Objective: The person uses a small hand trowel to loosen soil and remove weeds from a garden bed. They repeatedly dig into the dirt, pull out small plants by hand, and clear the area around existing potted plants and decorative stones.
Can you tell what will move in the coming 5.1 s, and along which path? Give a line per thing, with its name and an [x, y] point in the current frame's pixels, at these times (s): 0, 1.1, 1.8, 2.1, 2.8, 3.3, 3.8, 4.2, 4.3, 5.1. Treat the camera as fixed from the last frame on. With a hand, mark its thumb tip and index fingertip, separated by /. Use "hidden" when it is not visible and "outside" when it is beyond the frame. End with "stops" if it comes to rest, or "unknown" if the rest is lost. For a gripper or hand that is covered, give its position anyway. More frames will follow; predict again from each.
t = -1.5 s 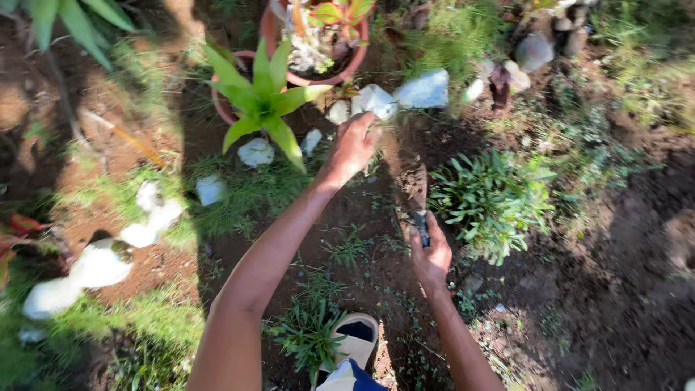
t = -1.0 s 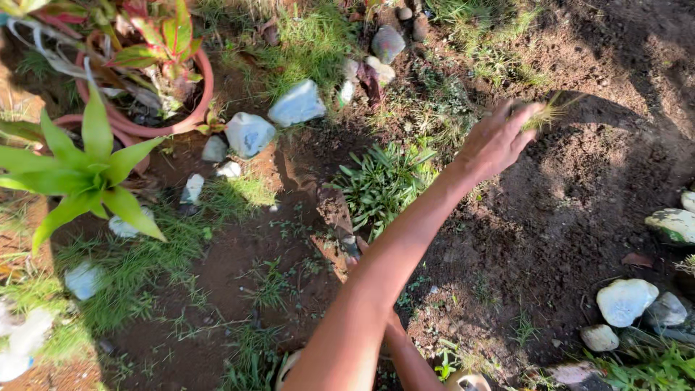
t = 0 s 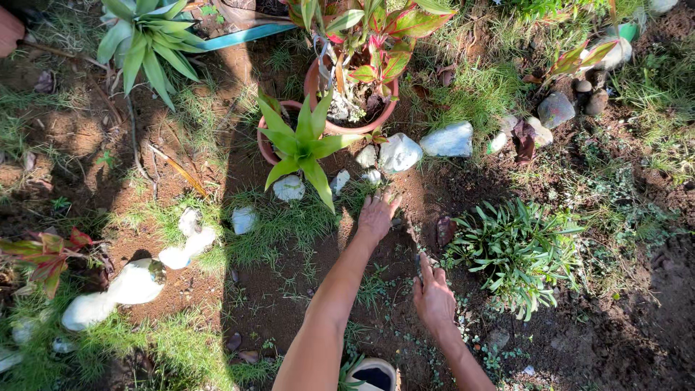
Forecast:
small hand trowel: [418, 248] [466, 243] [457, 248] [455, 259] [441, 263] [430, 269] [418, 265] [413, 259] stops
left hand: [387, 220]/[399, 196] [380, 208]/[386, 197] [388, 235]/[407, 225] [404, 244]/[426, 244] [405, 261]/[407, 249] [382, 234]/[383, 230] [384, 241]/[387, 242] [378, 214]/[388, 210] [376, 210]/[379, 211] [351, 238]/[354, 235]
right hand: [417, 282]/[428, 253] [462, 267]/[467, 257] [450, 267]/[469, 258] [452, 280]/[470, 270] [437, 290]/[452, 273] [430, 298]/[443, 278] [421, 295]/[433, 276] [417, 289]/[428, 270] [417, 291]/[427, 272] [413, 287]/[426, 269]

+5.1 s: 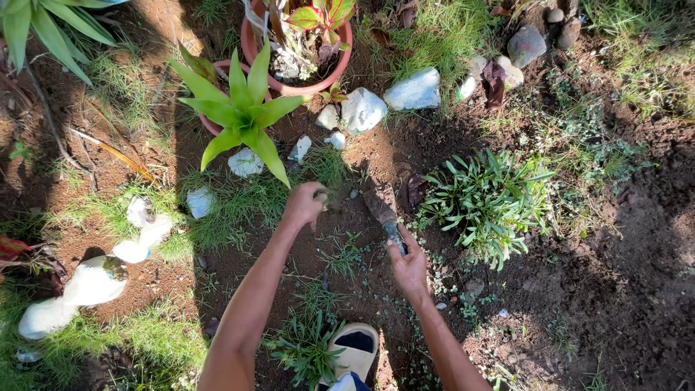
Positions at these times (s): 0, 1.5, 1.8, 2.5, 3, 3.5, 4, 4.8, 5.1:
small hand trowel: [388, 218] [383, 207] [362, 193] [364, 208] [384, 198] [452, 208] [559, 219] [357, 191] [347, 184]
clump of green grass: [327, 167] [327, 167] [327, 167] [327, 167] [327, 167] [463, 170] [655, 203] [606, 200] [606, 200]
left hand: [323, 203]/[326, 200] [348, 192]/[349, 182] [343, 180]/[348, 177] [327, 189]/[332, 178] [328, 211]/[329, 193] [459, 165]/[463, 153] [585, 156]/[585, 155] [321, 158]/[321, 150] [317, 171]/[316, 162]
right hand: [390, 246]/[402, 226] [384, 229]/[394, 214] [364, 214]/[375, 197] [366, 229]/[375, 213] [385, 220]/[396, 203] [445, 216]/[454, 200] [571, 225]/[560, 220] [360, 207]/[368, 196] [353, 199]/[361, 188]

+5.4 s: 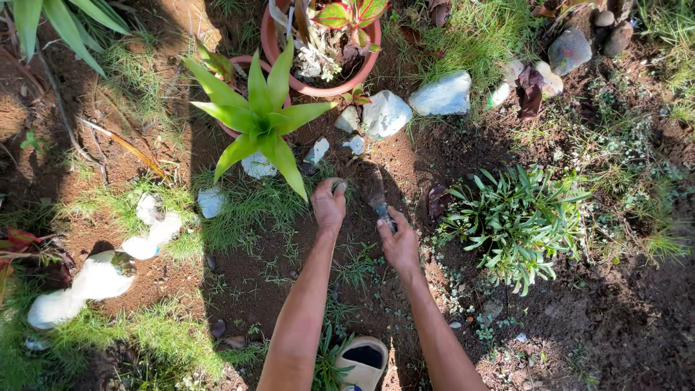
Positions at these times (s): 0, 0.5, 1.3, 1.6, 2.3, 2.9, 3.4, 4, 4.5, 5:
small hand trowel: [378, 202] [413, 213] [384, 198] [406, 200] [408, 213] [406, 221] [393, 220] [388, 224] [388, 223] [400, 225]
bunch of weeds with a pale stem: [338, 187] [345, 180] [356, 169] [360, 170] [370, 168] [355, 186] [341, 182] [326, 176] [340, 183] [338, 197]
left hand: [343, 185]/[341, 180] [366, 167]/[354, 151] [350, 169]/[352, 164] [359, 175]/[355, 159] [358, 167]/[369, 166] [346, 186]/[346, 181] [346, 178]/[331, 153] [343, 173]/[338, 183] [333, 177]/[339, 191] [342, 197]/[349, 210]
right hand: [383, 223]/[391, 209] [414, 228]/[426, 215] [386, 221]/[396, 207] [406, 219]/[416, 206] [407, 237]/[416, 222] [405, 244]/[414, 228] [392, 242]/[402, 226] [391, 247]/[401, 231] [391, 248]/[401, 231] [403, 252]/[414, 234]

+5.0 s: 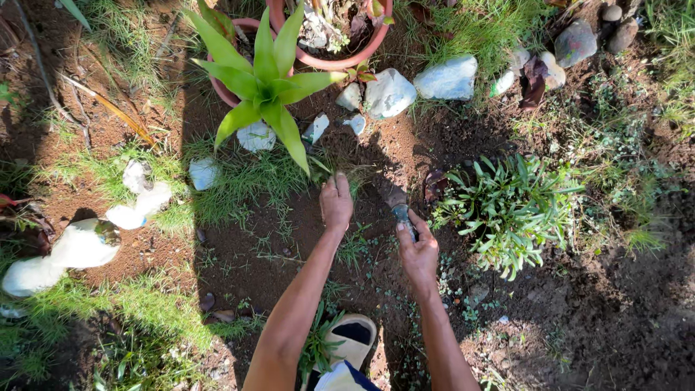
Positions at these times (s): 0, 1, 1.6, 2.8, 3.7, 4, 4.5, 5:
small hand trowel: [396, 202] [417, 213] [399, 207] [367, 207] [353, 172] [350, 150] [397, 154] [384, 161]
bunch of weeds with a pale stem: [335, 173] [376, 133] hidden hidden [323, 158] [328, 170] [312, 179] [315, 164]
left hand: [339, 172]/[346, 186] [399, 155]/[398, 138] [351, 166]/[359, 166] [325, 158]/[339, 147] [319, 157]/[316, 152] [323, 162]/[321, 156] [317, 176]/[314, 171] [334, 165]/[319, 172]
right hand: [399, 227]/[410, 211] [424, 237]/[426, 228] [404, 234]/[409, 220] [370, 229]/[375, 217] [352, 187]/[353, 166] [366, 182]/[360, 160] [402, 174]/[400, 154] [397, 180]/[391, 156]

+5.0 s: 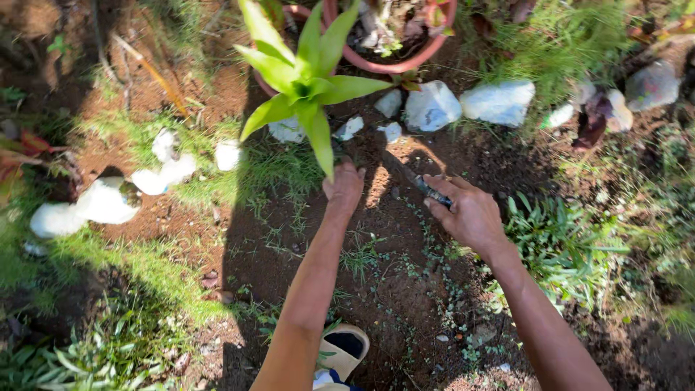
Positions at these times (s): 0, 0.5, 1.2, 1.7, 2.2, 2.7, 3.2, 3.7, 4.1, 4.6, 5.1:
small hand trowel: [417, 181] [371, 163] [651, 178] [496, 199] [371, 179] [383, 181] hidden hidden hidden hidden hidden
bunch of weeds with a pale stem: [345, 163] [428, 172] [605, 192] hidden hidden hidden hidden hidden hidden hidden hidden
handful of grass with roots: hidden hidden hidden hidden hidden [340, 153] [325, 171] hidden hidden hidden hidden
left hand: [364, 168]/[348, 171] [356, 170]/[355, 177] [620, 211]/[603, 173] [423, 170]/[420, 154] [338, 176]/[335, 148] [336, 154]/[335, 147] [331, 164]/[326, 162] [319, 132]/[311, 118] [327, 132]/[324, 132] [318, 179]/[319, 174] [331, 165]/[309, 167]
right hand: [427, 203]/[426, 177] [389, 184]/[381, 162] [640, 212]/[673, 196] [503, 223]/[512, 201] [379, 203]/[387, 174] [389, 196]/[399, 182] [411, 159]/[416, 154] [392, 182]/[394, 173] [393, 187]/[396, 177] [404, 169]/[406, 166] [407, 155]/[405, 153]

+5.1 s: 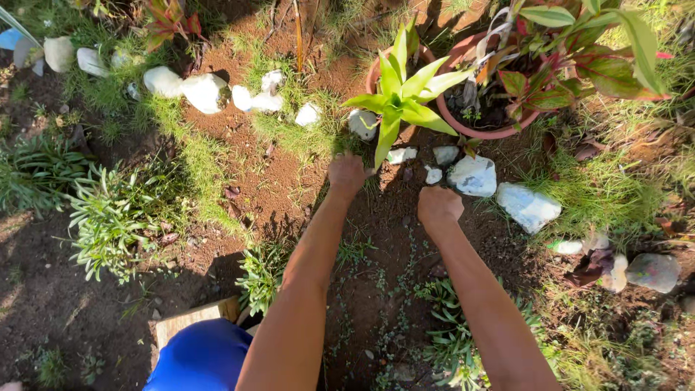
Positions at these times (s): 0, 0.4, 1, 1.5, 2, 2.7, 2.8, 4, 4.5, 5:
small hand trowel: hidden [430, 202] [370, 169] [375, 165] [423, 182] [670, 352] outside [401, 183] [406, 180] [392, 170]
handful of grass with roots: hidden hidden [354, 176] [357, 180] [357, 178] [624, 387] [619, 379] hidden hidden hidden
left hand: [370, 172]/[353, 162] [364, 170]/[358, 162] [360, 164]/[358, 158] [360, 168]/[357, 167] [364, 171]/[360, 170] outside/[632, 382] outside/[630, 361] [378, 168]/[382, 161] [377, 168]/[381, 161] [362, 143]/[374, 130]
right hand: [430, 204]/[430, 202] [437, 214]/[444, 211] [375, 184]/[383, 170] [380, 182]/[386, 173] [417, 192]/[425, 178] [663, 380]/[684, 372] [676, 376]/outside [397, 195]/[407, 183] [400, 193]/[409, 183] [391, 187]/[398, 176]

